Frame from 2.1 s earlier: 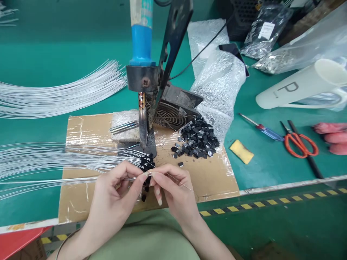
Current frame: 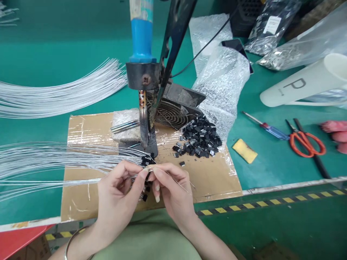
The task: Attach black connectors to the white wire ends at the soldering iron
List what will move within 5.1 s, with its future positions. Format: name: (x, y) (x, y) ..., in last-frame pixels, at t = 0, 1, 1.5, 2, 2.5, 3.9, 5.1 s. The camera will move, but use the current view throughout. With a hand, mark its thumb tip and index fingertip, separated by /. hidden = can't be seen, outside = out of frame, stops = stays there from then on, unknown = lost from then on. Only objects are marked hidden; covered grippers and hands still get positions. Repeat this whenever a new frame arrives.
small black connector: (182, 163) (182, 163) (182, 163) (182, 163) (182, 163) (183, 164) (155, 166)
thin solder wire: (178, 183) (178, 180) (178, 181) (179, 180) (178, 179) (211, 187) (187, 175)
left hand: (144, 171)/(145, 177) (143, 166)/(143, 175) (142, 170)/(144, 176) (141, 171)/(141, 177) (141, 171)/(142, 177) (142, 168)/(143, 170) (141, 169)/(141, 172)
right hand: (155, 170)/(151, 172) (159, 166)/(149, 165) (151, 169)/(148, 170) (153, 170)/(150, 173) (155, 170)/(151, 173) (186, 165)/(184, 165) (156, 162)/(156, 165)

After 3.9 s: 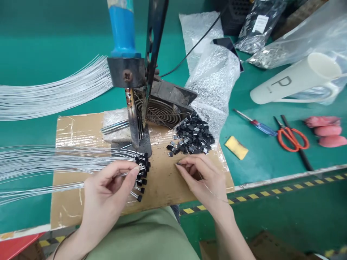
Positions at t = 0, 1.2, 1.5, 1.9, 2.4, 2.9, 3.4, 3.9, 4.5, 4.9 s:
small bunch of white wires: (68, 187) (62, 184) (64, 183) (63, 183) (63, 178) (62, 174) (61, 169) (60, 167) stops
small black connector: (178, 163) (148, 167) (141, 168) (141, 168) (139, 166) (138, 159) (135, 154) stops
thin solder wire: (205, 185) (180, 176) (176, 177) (175, 177) (173, 185) (173, 188) (169, 178) stops
left hand: (135, 169)/(136, 171) (134, 171)/(135, 174) (136, 171)/(137, 177) (136, 171)/(137, 177) (136, 168)/(137, 173) (135, 162)/(135, 166) (133, 155)/(132, 158) (140, 146)/(132, 147) (132, 153)/(131, 156) (132, 153)/(131, 156)
right hand: (180, 164)/(179, 165) (149, 163)/(149, 166) (143, 165)/(143, 168) (142, 166)/(144, 168) (167, 165)/(154, 152) (157, 172)/(161, 181) (153, 164)/(159, 175) stops

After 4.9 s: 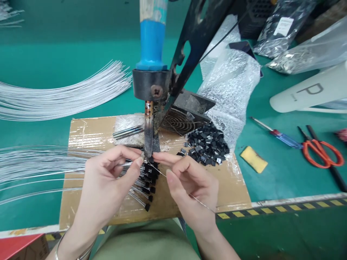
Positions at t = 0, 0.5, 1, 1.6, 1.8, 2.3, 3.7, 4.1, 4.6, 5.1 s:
small bunch of white wires: (73, 172) (72, 172) (72, 172) (71, 173) (71, 173) (70, 174) (69, 181) stops
thin solder wire: (182, 188) (182, 188) (181, 188) (180, 189) (180, 189) (180, 189) (178, 193) stops
right hand: (164, 173)/(171, 187) (163, 172)/(170, 186) (163, 172)/(169, 185) (161, 172)/(168, 184) (161, 172)/(168, 184) (161, 171)/(167, 184) (159, 175)/(164, 185) stops

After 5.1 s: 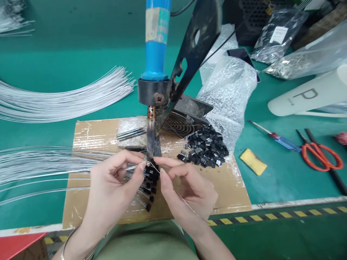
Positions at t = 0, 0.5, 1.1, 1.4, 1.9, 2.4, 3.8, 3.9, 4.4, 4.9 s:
small bunch of white wires: hidden hidden hidden hidden hidden (51, 107) outside (38, 150) (68, 176) (71, 183)
small black connector: (148, 164) (148, 164) (148, 164) (148, 165) (149, 172) hidden hidden hidden hidden hidden
thin solder wire: (177, 192) (176, 192) (176, 193) (177, 194) (201, 188) (224, 187) (223, 190) (209, 195) (186, 210) (184, 212)
left hand: (146, 165)/(147, 168) (145, 164)/(147, 170) (146, 164)/(147, 169) (145, 166)/(146, 170) (134, 180)/(140, 175) (98, 106)/(96, 103) (87, 159)/(88, 163) (95, 183)/(95, 190) (124, 192)/(124, 201) (138, 200)/(144, 191)
right hand: (160, 175)/(164, 184) (160, 175)/(163, 184) (159, 175)/(162, 184) (159, 176)/(162, 186) (188, 167)/(189, 174) (211, 164)/(211, 173) (226, 177)/(215, 183) (202, 188)/(193, 195) (154, 199)/(163, 211) (156, 198)/(161, 212)

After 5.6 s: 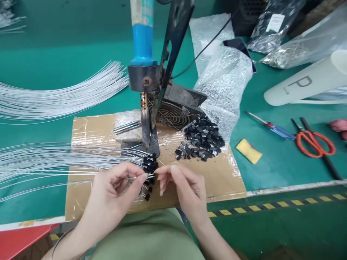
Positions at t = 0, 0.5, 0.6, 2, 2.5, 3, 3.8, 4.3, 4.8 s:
small bunch of white wires: (79, 173) (81, 173) (81, 174) (82, 176) (81, 178) stops
right hand: (175, 166)/(157, 173) (153, 177)/(150, 177) (153, 177)/(151, 177) (161, 172)/(153, 174) (165, 174)/(155, 175) (156, 177)/(154, 179) (158, 175)/(155, 176) (157, 173)/(157, 180) (159, 173)/(157, 179)

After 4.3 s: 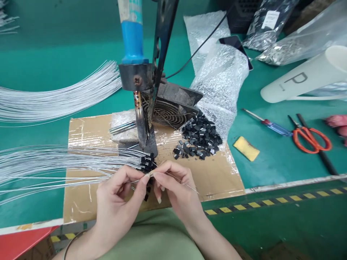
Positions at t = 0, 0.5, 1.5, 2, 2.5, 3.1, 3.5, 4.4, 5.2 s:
small black connector: (176, 157) (176, 157) (176, 157) (176, 157) (176, 157) (176, 157) (176, 157) (177, 156) (166, 163)
thin solder wire: (181, 182) (179, 185) (179, 185) (180, 185) (183, 181) (180, 185) (180, 185) (201, 185) (194, 179)
left hand: (143, 177)/(144, 185) (144, 174)/(143, 183) (141, 175)/(143, 182) (142, 176)/(142, 182) (144, 179)/(144, 184) (143, 176)/(141, 181) (143, 176)/(143, 181) (140, 171)/(142, 170) (141, 171)/(141, 172)
right hand: (154, 173)/(154, 180) (156, 174)/(154, 179) (151, 176)/(150, 176) (152, 176)/(152, 179) (154, 178)/(156, 181) (155, 174)/(152, 177) (155, 173)/(151, 177) (181, 158)/(181, 155) (166, 164)/(164, 164)

